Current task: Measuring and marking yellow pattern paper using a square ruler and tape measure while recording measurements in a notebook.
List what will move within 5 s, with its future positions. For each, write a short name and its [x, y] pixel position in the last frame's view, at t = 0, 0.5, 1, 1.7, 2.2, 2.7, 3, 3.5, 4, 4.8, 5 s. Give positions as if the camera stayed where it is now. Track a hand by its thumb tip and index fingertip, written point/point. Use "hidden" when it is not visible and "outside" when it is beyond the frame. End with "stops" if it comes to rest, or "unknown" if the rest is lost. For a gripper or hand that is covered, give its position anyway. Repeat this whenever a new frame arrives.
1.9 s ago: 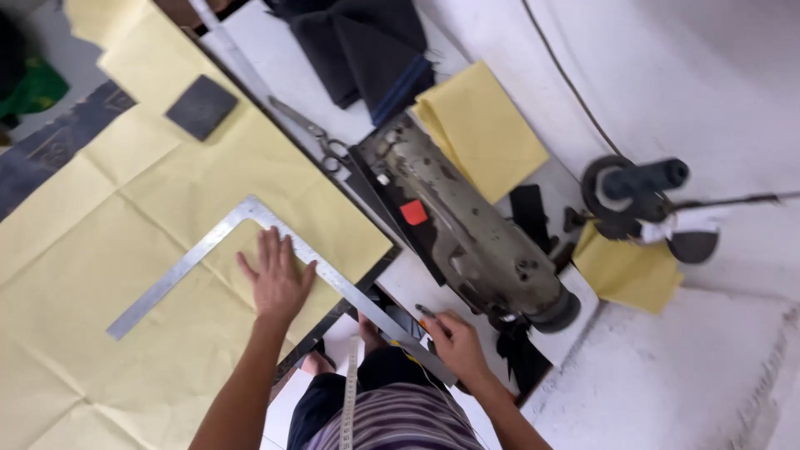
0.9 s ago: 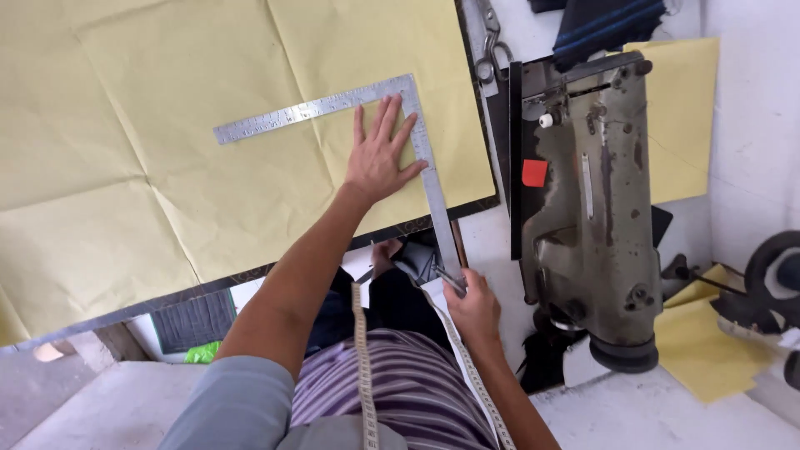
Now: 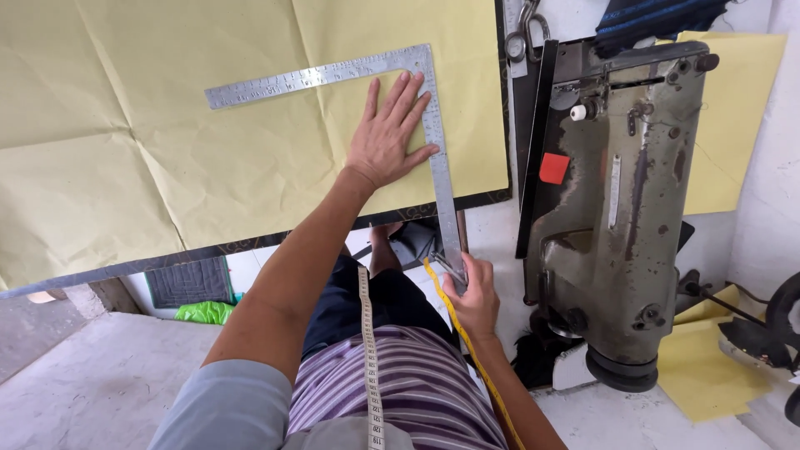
metal L-shaped square ruler: [434, 125] [432, 120] [433, 110] [435, 122] [436, 125] [401, 140] [268, 153] [225, 153] [230, 164] stops
silver pen: [450, 269] [494, 252] [519, 110] outside [469, 215] [414, 272] [310, 282] [266, 276] [259, 268] stops
left hand: [442, 149]/[430, 89] [438, 146]/[429, 88] [444, 139]/[432, 83] [441, 145]/[432, 86] [441, 147]/[432, 88] [402, 159]/[395, 100] [266, 173]/[248, 113] [231, 177]/[212, 123] [230, 194]/[211, 136] stops
right hand: [446, 278]/[462, 257] [481, 252]/[477, 260] [508, 93]/[489, 94] [423, 23]/[421, 26] [473, 223]/[473, 223] [409, 271]/[426, 254] [309, 282]/[319, 265] [258, 280]/[275, 269] [255, 282]/[268, 253] [259, 277]/[273, 251] [257, 279]/[274, 251]

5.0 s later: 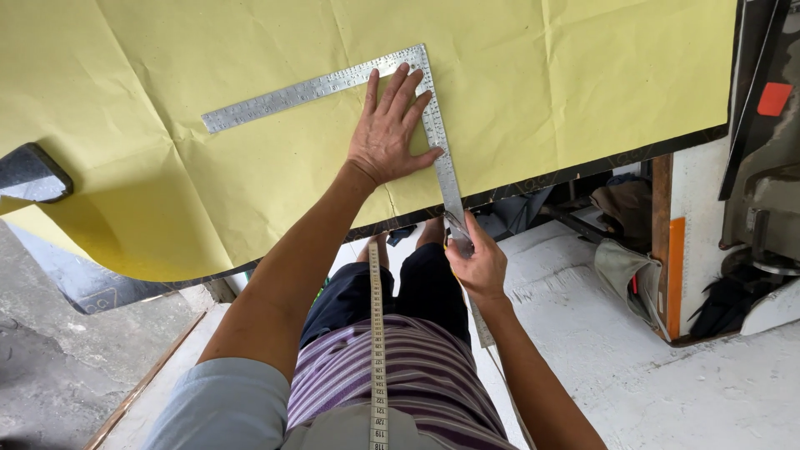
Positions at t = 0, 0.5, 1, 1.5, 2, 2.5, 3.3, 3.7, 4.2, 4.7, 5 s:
metal L-shaped square ruler: [434, 122] [428, 122] [432, 124] [430, 127] [383, 153] [246, 183] [283, 193] [275, 196] [248, 183] [219, 176] [221, 176]
silver pen: [456, 226] [528, 184] [455, 13] [501, 128] [425, 293] [308, 309] [330, 311] [323, 315] [295, 309] [270, 283] [272, 277]
black wedge-shaped paper weight: [31, 175] [31, 175] [31, 175] [31, 175] [31, 175] [31, 175] [28, 158] [12, 189] [70, 264] stops
left hand: [442, 152]/[428, 92] [439, 149]/[426, 94] [438, 151]/[428, 94] [436, 152]/[425, 94] [380, 185]/[369, 121] [170, 211]/[129, 156] [33, 126]/outside [42, 192]/outside [149, 254]/[108, 221] [230, 204]/[205, 145] [230, 209]/[201, 149]
right hand: [451, 243]/[467, 213] [517, 180]/[503, 185] [424, 23]/[422, 27] [490, 131]/[501, 136] [406, 288]/[416, 287] [290, 310]/[302, 312] [316, 314]/[326, 313] [307, 317]/[319, 314] [275, 309]/[295, 303] [254, 296]/[274, 274] [262, 291]/[273, 265]

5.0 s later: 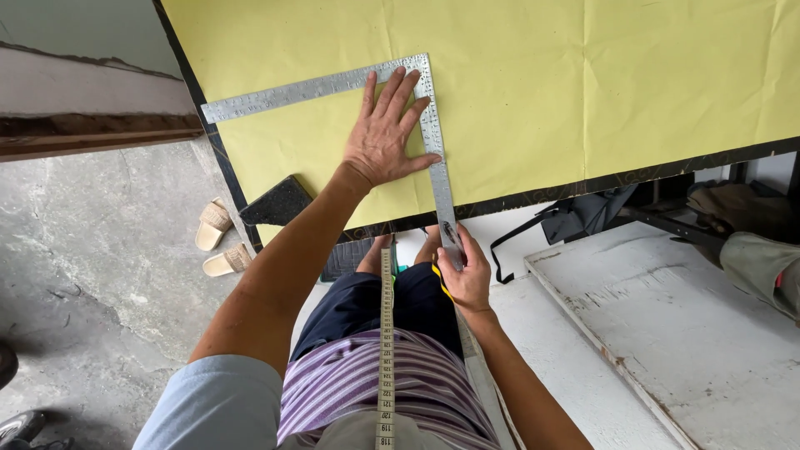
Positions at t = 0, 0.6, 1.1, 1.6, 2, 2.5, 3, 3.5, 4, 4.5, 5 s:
metal L-shaped square ruler: [431, 127] [431, 126] [429, 132] [431, 132] [433, 138] [458, 87] [419, 69] [398, 70] [393, 62] [390, 61] [391, 72]
silver pen: [454, 238] [453, 236] [532, 182] [461, 19] [478, 109] [546, 235] [592, 34] outside [697, 0] [693, 0] [689, 8]
left hand: [443, 160]/[426, 97] [442, 158]/[424, 98] [439, 159]/[424, 102] [441, 158]/[426, 100] [441, 158]/[427, 101] [460, 103]/[426, 34] [443, 87]/[391, 87] [433, 67]/[375, 69] [415, 70]/[363, 81] [412, 75]/[362, 83] [425, 72]/[367, 79]
right hand: [441, 251]/[456, 225] [441, 251]/[457, 226] [524, 179]/[506, 180] [431, 32]/[431, 30] [472, 111]/[479, 131] [529, 239]/[541, 229] [595, 54]/[594, 27] [691, 21]/outside [688, 11]/outside [687, 8]/outside [685, 17]/outside

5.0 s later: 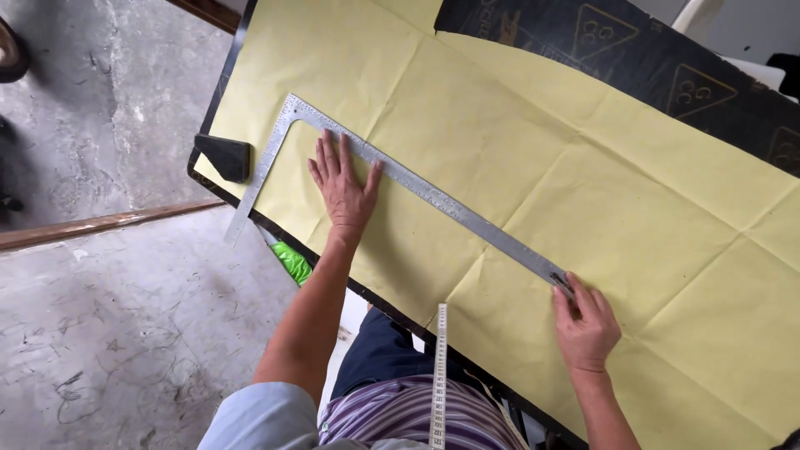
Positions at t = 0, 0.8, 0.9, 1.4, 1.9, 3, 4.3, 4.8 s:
metal L-shaped square ruler: [352, 143] [355, 134] [355, 134] [358, 133] [352, 135] [353, 132] [345, 130] [401, 171]
silver pen: [562, 284] [564, 282] [563, 282] [565, 282] [564, 284] [316, 66] [534, 264] [576, 327]
left hand: [380, 162]/[342, 132] [405, 172]/[347, 129] [410, 171]/[346, 128] [411, 172]/[346, 128] [410, 176]/[345, 127] [405, 174]/[346, 128] [415, 189]/[377, 139] unknown
right hand: [557, 287]/[570, 275] [557, 284]/[569, 273] [558, 284]/[570, 272] [561, 284]/[572, 273] [559, 285]/[568, 273] [290, 78]/[298, 79] [537, 285]/[547, 264] [569, 336]/[592, 324]

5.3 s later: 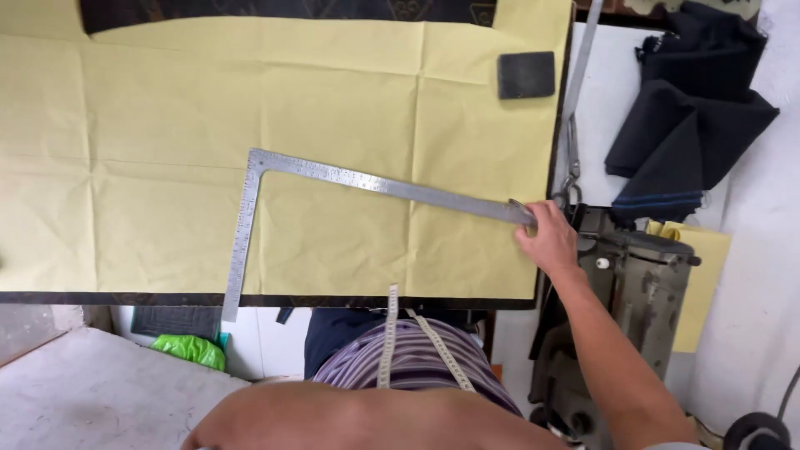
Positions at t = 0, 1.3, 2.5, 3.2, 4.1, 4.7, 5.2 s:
metal L-shaped square ruler: [325, 174] [346, 194] [340, 196] [339, 196] [337, 191] [332, 191] [326, 193]
silver pen: [524, 212] [547, 207] [552, 211] [551, 212] [367, 160] [475, 175] [516, 189]
left hand: [586, 235]/[597, 179] [367, 201]/[316, 188] [371, 201]/[308, 194] [370, 202]/[308, 195] [394, 200]/[313, 190] [391, 201]/[312, 190] [387, 202]/[312, 192]
right hand: [521, 235]/[527, 216] [536, 213]/[549, 197] [543, 211]/[552, 197] [541, 214]/[551, 199] [348, 170]/[343, 166] [454, 185]/[455, 185] [528, 200]/[525, 191]

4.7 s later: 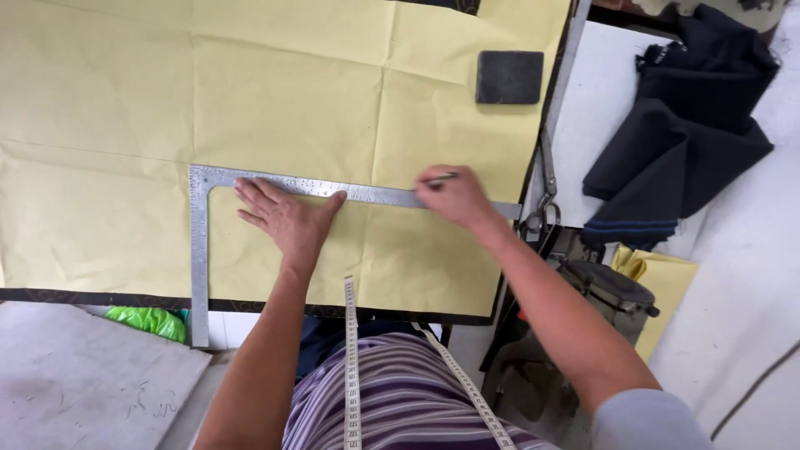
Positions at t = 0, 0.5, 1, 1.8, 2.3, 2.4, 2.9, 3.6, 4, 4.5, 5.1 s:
metal L-shaped square ruler: [278, 184] [271, 185] [322, 177] [274, 201] [409, 244] [410, 243] [423, 254] [424, 252] stops
silver pen: [440, 180] [486, 193] [478, 217] [409, 329] [403, 408] [398, 411] [399, 374] [413, 341] [419, 340] [430, 344] [468, 245]
left hand: [346, 199]/[255, 181] [343, 199]/[255, 183] outside outside [205, 212]/[183, 184] [331, 244]/[323, 212] [426, 273]/[425, 219] [427, 269]/[419, 211] [429, 268]/[421, 213] stops
right hand: [416, 188]/[417, 188] [498, 208]/[496, 196] [477, 230]/[483, 213] [392, 336]/[407, 328] [385, 403]/[398, 413] [384, 399]/[396, 409] [388, 380]/[403, 369] [403, 339]/[415, 325] [407, 338]/[420, 326] [428, 339]/[432, 330] [453, 226]/[457, 219]

